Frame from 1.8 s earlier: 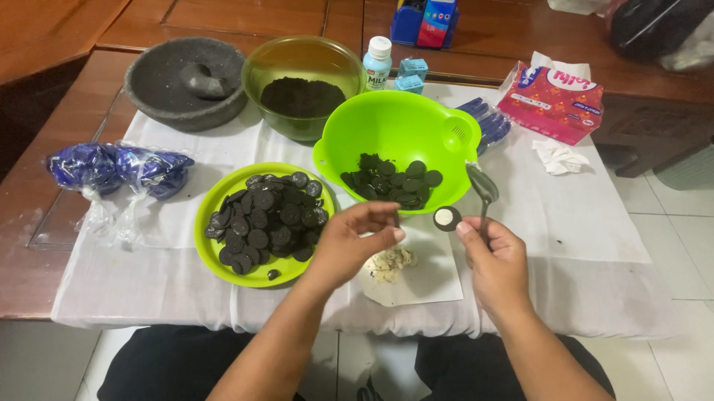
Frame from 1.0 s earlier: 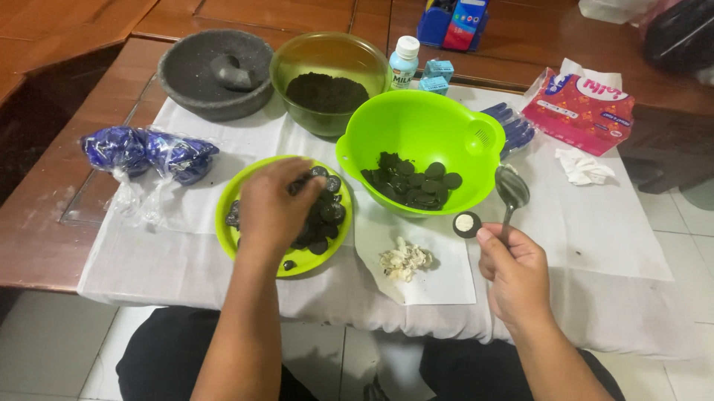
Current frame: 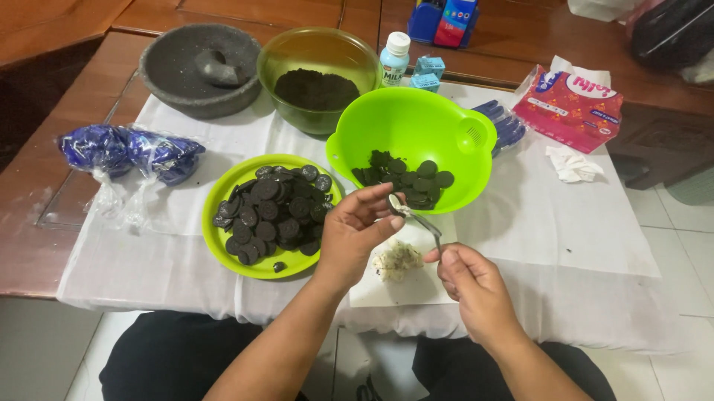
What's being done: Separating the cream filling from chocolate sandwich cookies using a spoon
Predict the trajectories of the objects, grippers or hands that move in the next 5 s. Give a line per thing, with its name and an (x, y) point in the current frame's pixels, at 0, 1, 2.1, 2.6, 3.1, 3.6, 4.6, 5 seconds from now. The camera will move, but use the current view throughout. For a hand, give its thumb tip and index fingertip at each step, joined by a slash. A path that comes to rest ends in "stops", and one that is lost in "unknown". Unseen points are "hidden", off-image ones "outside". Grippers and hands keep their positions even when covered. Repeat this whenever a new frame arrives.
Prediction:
metal spoon: (431, 228) (428, 224) (461, 211) (473, 208) (516, 197) (516, 198) (473, 209) (480, 204)
left hand: (396, 226)/(390, 188) (394, 223)/(390, 191) (255, 162)/(247, 159) (280, 145)/(264, 114) (428, 163)/(429, 156) (437, 159)/(432, 141) (415, 238)/(419, 218) (417, 252)/(429, 230)
right hand: (449, 256)/(428, 260) (445, 256)/(426, 259) (473, 244)/(451, 245) (481, 241)/(460, 243) (523, 230)/(496, 233) (521, 227)/(495, 228) (439, 238)/(444, 229) (454, 238)/(454, 230)

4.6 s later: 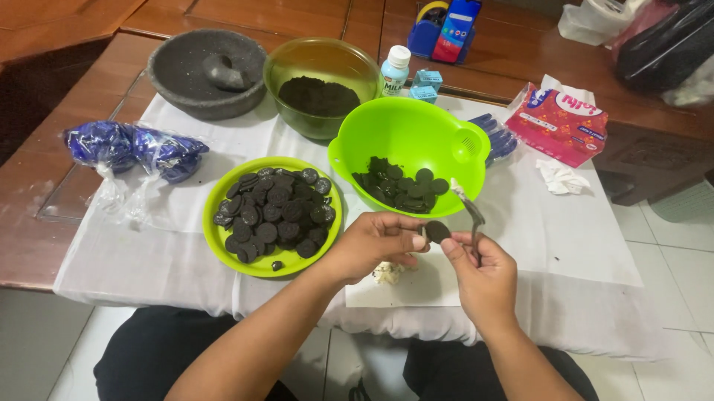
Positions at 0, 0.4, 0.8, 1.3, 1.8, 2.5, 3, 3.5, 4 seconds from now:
metal spoon: (476, 218) (483, 214) (481, 217) (476, 217) (431, 228) (430, 223) (431, 228) (434, 225) (444, 215)
plain chocolate cookie half: (437, 232) (444, 234) (303, 177) hidden hidden hidden hidden hidden hidden
cream-side chocolate cookie half: (424, 234) (429, 240) (419, 228) (406, 212) (394, 196) (405, 211) (402, 206) (412, 218) (427, 240)
left hand: (422, 243)/(424, 225) (423, 256)/(435, 236) (317, 190)/(304, 178) (274, 193)/(265, 187) (389, 220)/(390, 184) (401, 230)/(404, 201) (399, 226)/(400, 195) (410, 238)/(409, 212) (417, 257)/(427, 211)
right hand: (443, 244)/(448, 236) (457, 245)/(456, 238) (459, 244)/(455, 237) (465, 245)/(451, 240) (446, 258)/(419, 253) (440, 253)/(419, 253) (439, 259)/(418, 258) (442, 254)/(420, 256) (452, 248)/(435, 245)

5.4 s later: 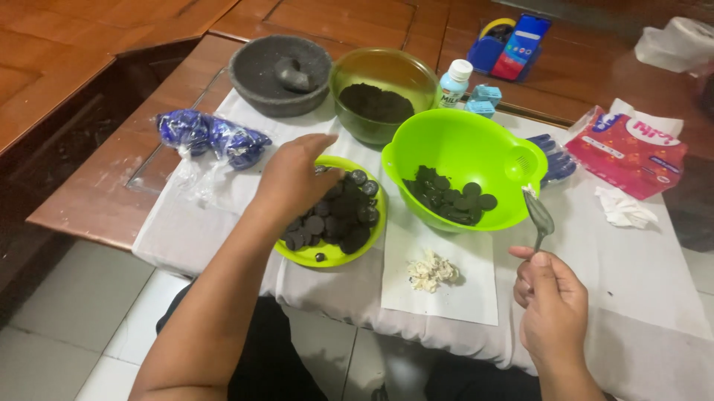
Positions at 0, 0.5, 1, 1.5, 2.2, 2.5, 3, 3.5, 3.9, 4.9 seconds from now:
metal spoon: (542, 228) (582, 232) (579, 231) (572, 227) (485, 215) (477, 221) (485, 223) (501, 209) (520, 207) (492, 220)
chocolate cookie half: hidden hidden hidden hidden (464, 219) (460, 219) (463, 221) (461, 221) (462, 222) (442, 187)
cream-side chocolate cookie half: hidden hidden hidden hidden (469, 222) (464, 223) (467, 224) (474, 221) (478, 220) (491, 230)
left hand: (333, 177)/(331, 138) (475, 175)/(501, 163) (466, 170)/(476, 166) (441, 177)/(437, 176) (458, 230)/(451, 213) (464, 234)/(454, 216) (467, 235)/(460, 218) (463, 226)/(461, 214) (461, 220)/(461, 208) (439, 189)/(441, 175)
right hand: (538, 258)/(516, 251) (578, 263)/(549, 254) (575, 264)/(548, 255) (570, 261)/(542, 253) (462, 241)/(470, 228) (460, 240)/(465, 230) (468, 239)/(469, 231) (486, 232)/(483, 228) (493, 228)/(490, 226) (508, 238)/(509, 233)

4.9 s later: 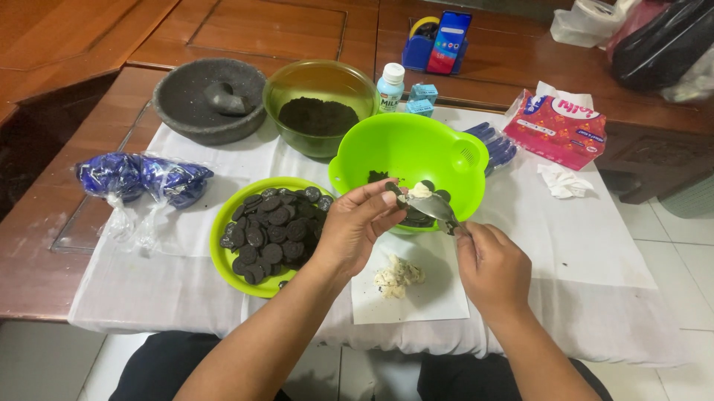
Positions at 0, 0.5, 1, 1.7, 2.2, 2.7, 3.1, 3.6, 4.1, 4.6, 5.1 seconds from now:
metal spoon: (447, 217) (444, 216) (446, 216) (470, 204) (470, 201) (472, 200) (478, 198) (466, 205) (450, 214) (430, 222) (429, 217)
chocolate cookie half: (395, 193) (398, 198) (396, 196) (328, 182) hidden hidden hidden hidden hidden hidden hidden
cream-side chocolate cookie half: (448, 227) (438, 231) (440, 233) (452, 227) (454, 224) (455, 223) (457, 221) (437, 235) (415, 214) (394, 196) (406, 206)
left hand: (391, 196)/(393, 180) (397, 199)/(398, 187) (394, 197)/(395, 185) (326, 181)/(326, 171) (279, 188)/(279, 183) (259, 184)/(259, 175) (264, 188)/(255, 173) (433, 256)/(431, 217) (422, 231)/(412, 197) (394, 214)/(390, 185) (403, 223)/(401, 199)
right hand: (464, 233)/(465, 227) (452, 233)/(456, 232) (455, 235)/(457, 236) (468, 231)/(469, 230) (472, 226)/(471, 229) (471, 226)/(471, 228) (474, 230)/(477, 224) (447, 236)/(448, 239) (464, 231)/(439, 236) (446, 247)/(428, 255) (441, 243)/(424, 250)

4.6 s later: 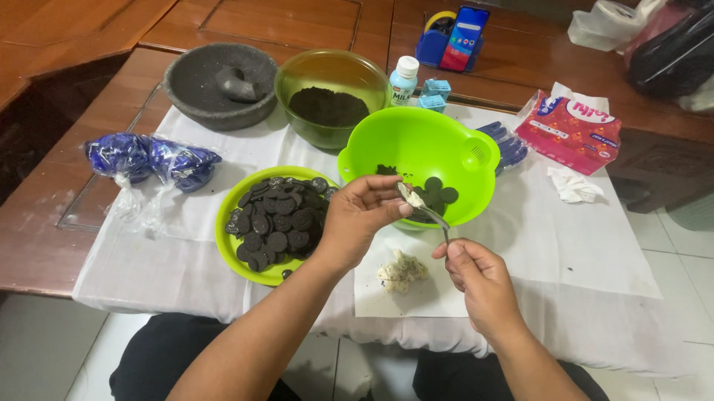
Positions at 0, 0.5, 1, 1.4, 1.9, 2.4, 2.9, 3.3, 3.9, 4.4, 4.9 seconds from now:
metal spoon: (440, 222) (439, 217) (442, 219) (465, 211) (474, 206) (522, 199) (530, 200) (520, 204) (512, 202) (507, 198) (441, 223)
cream-side chocolate cookie half: (405, 194) (417, 205) (414, 201) (352, 178) hidden hidden hidden hidden hidden hidden hidden
left hand: (404, 212)/(401, 183) (412, 222)/(412, 198) (410, 219)/(411, 191) (357, 197)/(350, 164) (251, 220)/(261, 189) (264, 186)/(270, 174) (408, 188)/(425, 171) (374, 189)/(391, 163) (382, 167)/(382, 166) (383, 167)/(386, 166) (420, 253)/(415, 237)
right hand: (454, 249)/(436, 255) (449, 244)/(432, 250) (451, 248)/(434, 254) (471, 230)/(452, 240) (482, 233)/(463, 238) (524, 225)/(503, 228) (533, 227)/(509, 230) (529, 233)/(504, 234) (520, 229)/(497, 232) (516, 227)/(495, 227) (425, 256)/(429, 240)

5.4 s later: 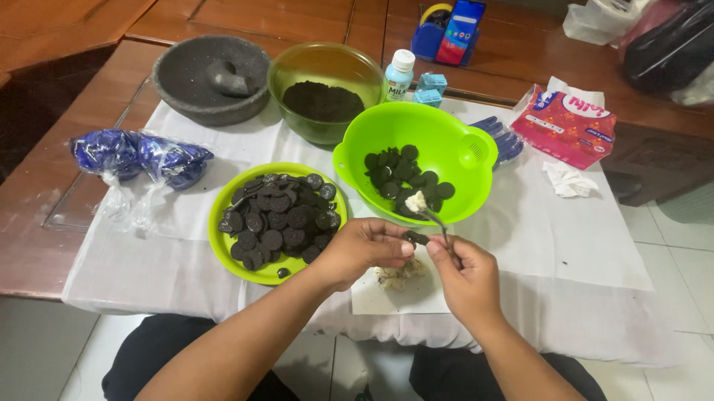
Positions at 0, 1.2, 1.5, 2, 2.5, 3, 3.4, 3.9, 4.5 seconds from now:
metal spoon: (440, 224) (444, 219) (446, 218) (449, 219) (455, 218) (463, 217) (430, 217) (417, 226) (418, 225)
chocolate sandwich cookie: (414, 238) (394, 223) (383, 209) (383, 209) (378, 209) (370, 199) (365, 190) (386, 201) (387, 204)
left hand: (409, 251)/(407, 235) (392, 226)/(393, 211) (382, 219)/(382, 200) (385, 223)/(383, 200) (377, 220)/(376, 201) (287, 197)/(273, 193) (361, 213)/(363, 174) (387, 224)/(381, 195) (387, 223)/(383, 197)
right hand: (433, 246)/(426, 241) (458, 237)/(446, 236) (459, 231)/(459, 228) (463, 230)/(460, 229) (466, 229)/(464, 228) (472, 234)/(475, 228) (442, 248)/(426, 249) (430, 258)/(414, 259) (431, 255)/(412, 258)

